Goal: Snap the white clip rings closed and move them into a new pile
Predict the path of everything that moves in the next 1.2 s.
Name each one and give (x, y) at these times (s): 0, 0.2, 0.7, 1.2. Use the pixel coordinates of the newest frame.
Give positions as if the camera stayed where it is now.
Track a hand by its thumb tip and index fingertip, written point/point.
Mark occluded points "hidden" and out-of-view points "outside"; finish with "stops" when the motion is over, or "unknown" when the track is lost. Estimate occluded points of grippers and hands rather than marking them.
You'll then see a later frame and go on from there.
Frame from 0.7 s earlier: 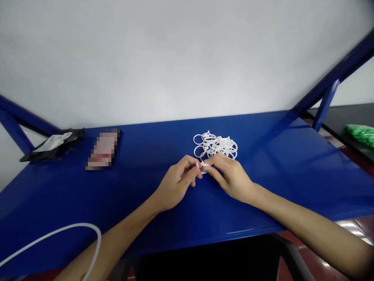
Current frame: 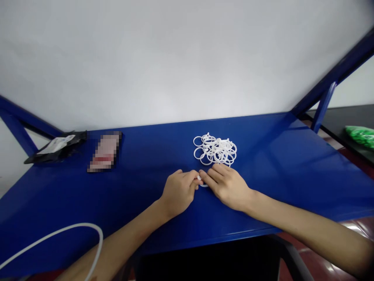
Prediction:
white plastic clip ring: (202, 182) (203, 178) (223, 156) hidden
left hand: (197, 177)/(197, 186) (198, 174)/(197, 181) (195, 164)/(195, 166) (191, 167)/(191, 160)
right hand: (207, 178)/(201, 175) (206, 174)/(201, 171) (214, 153)/(213, 153) (223, 139)/(222, 140)

